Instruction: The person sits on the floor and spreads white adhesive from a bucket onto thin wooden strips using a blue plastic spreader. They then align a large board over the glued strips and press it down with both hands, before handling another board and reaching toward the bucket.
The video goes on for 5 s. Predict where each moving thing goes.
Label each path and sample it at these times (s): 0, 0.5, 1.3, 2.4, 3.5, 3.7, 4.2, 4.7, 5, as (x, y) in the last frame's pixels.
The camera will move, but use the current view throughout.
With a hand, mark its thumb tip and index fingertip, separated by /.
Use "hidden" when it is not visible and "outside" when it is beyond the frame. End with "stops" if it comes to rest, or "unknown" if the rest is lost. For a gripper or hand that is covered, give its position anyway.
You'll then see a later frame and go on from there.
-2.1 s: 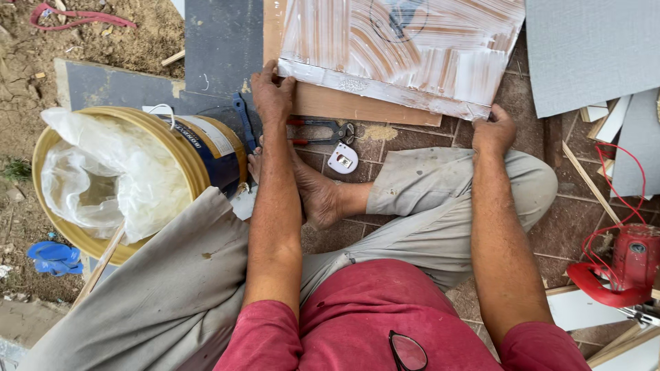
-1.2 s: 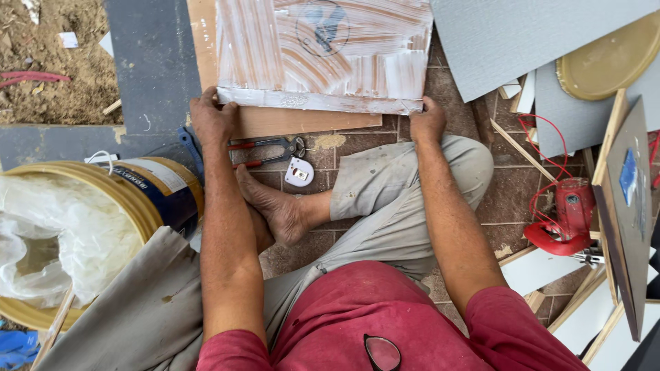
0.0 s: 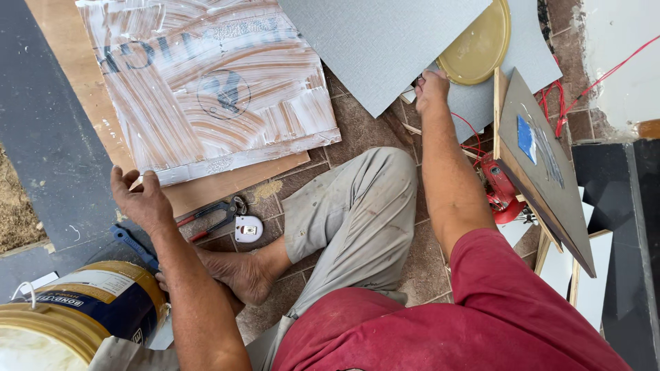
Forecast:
grey textured laminate sheet: (379, 39) outside (276, 87) (244, 127) (228, 125) (231, 122) (238, 112) (239, 101) (244, 104)
left hand: (149, 167)/(107, 160) (254, 131)/(240, 118) (62, 154)/(43, 137) (148, 188)/(124, 186) (156, 184)/(133, 179) (160, 183)/(134, 177) (163, 182)/(138, 175) (162, 184)/(136, 179) (188, 117)/(160, 97)
right hand: (425, 52)/(433, 48) outside (359, 50)/(346, 33) (301, 71)/(305, 45) (337, 150)/(338, 119) (339, 149)/(339, 119) (342, 148)/(341, 119) (342, 147)/(346, 119) (280, 106)/(281, 69)

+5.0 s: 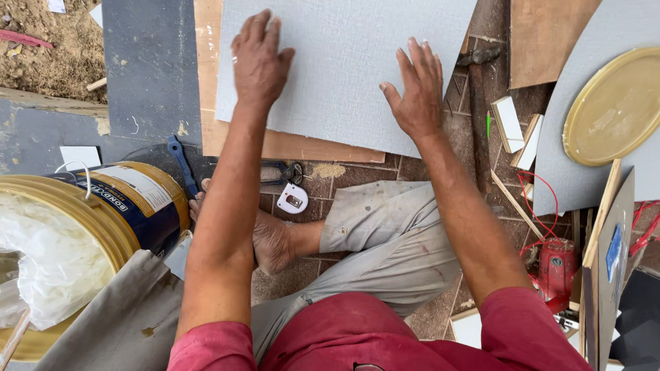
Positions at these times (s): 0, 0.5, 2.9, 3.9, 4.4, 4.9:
grey textured laminate sheet: (345, 64) (350, 60) (332, 101) hidden (347, 63) (344, 69)
left hand: (289, 51)/(272, 18) (305, 6)/outside (325, 172)/(332, 131) unknown
right hand: (383, 85)/(405, 47) (400, 49)/(431, 5) unknown

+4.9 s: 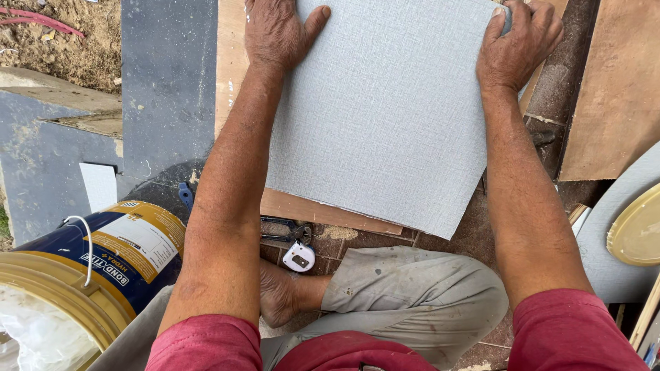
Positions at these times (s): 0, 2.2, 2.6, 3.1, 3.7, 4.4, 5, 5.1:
grey textured laminate sheet: (379, 103) (395, 102) (383, 121) (381, 124) (362, 106) (344, 128) (351, 134) (352, 133)
left hand: (327, 18)/outside (323, 95)/(297, 44) (409, 149)/(395, 104) (333, 120)/(309, 80) (300, 95)/(280, 59) (402, 190)/(405, 135) (346, 171)/(336, 113) (341, 168)/(329, 110)
right hand: (503, 17)/outside (538, 12)/outside (445, 92)/(482, 65) (433, 142)/(464, 118) (421, 135)/(463, 108) (416, 146)/(456, 118) stops

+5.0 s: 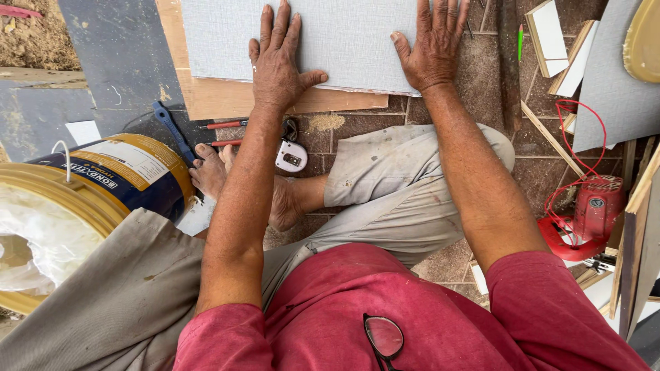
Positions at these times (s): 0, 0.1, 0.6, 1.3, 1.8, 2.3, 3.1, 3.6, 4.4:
grey textured laminate sheet: (320, 39) (321, 38) (326, 30) (333, 37) (331, 37) outside (346, 22) (329, 12) (330, 3)
left hand: (325, 85)/(297, 17) (319, 83)/(289, 17) (279, 74)/(234, 15) (316, 86)/(298, 24) (276, 77)/(233, 14) (297, 62)/(254, 5) (247, 82)/(214, 46) (257, 82)/(230, 43) (286, 68)/(292, 49)
right hand: (393, 35)/outside (393, 34)/outside (393, 32)/outside (398, 37)/outside (399, 32)/outside (402, 22)/outside (405, 32)/outside (393, 49)/(391, 20) (375, 83)/(370, 57)

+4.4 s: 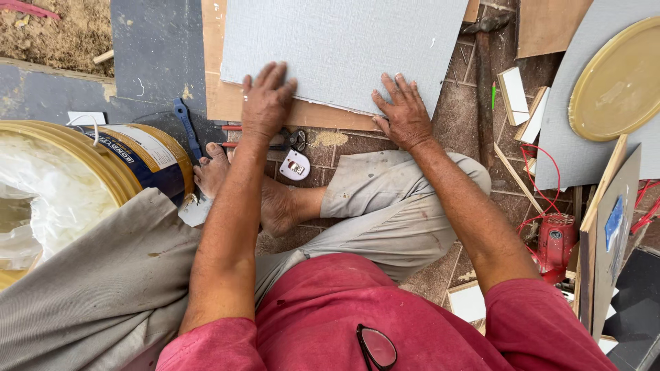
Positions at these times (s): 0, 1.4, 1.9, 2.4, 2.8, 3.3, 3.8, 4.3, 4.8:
grey textured laminate sheet: (342, 52) (343, 15) (330, 16) (339, 33) (346, 35) (353, 38) (341, 40) (330, 64) (344, 57)
left hand: (296, 97)/(305, 83) (236, 56)/(228, 36) (223, 69)/(210, 54) (214, 57)/(205, 50) (228, 15)/outside outside outside (223, 39)/(210, 17) (221, 48)/(211, 36)
right hand: (372, 121)/(370, 99) (377, 113)/(376, 87) (422, 76)/(432, 62) (425, 85)/(433, 65) (428, 86)/(437, 64) (433, 100)/(440, 78) (435, 101)/(440, 80) (436, 85)/(441, 64) (437, 65)/(443, 51)

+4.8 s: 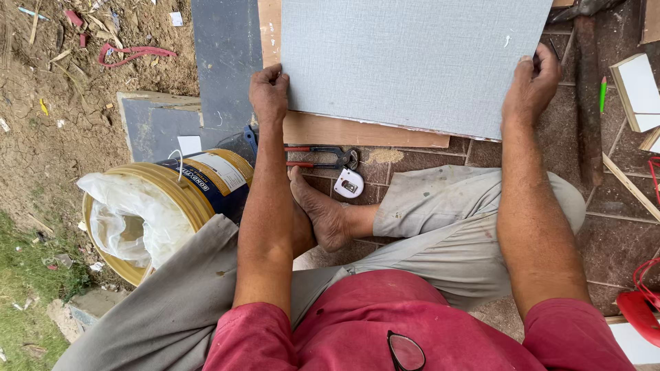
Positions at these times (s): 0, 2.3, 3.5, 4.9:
grey textured laminate sheet: (407, 60) (406, 69) (389, 67) outside
right hand: (526, 53)/(536, 33) (521, 69)/(541, 54) (524, 52)/(519, 35) outside

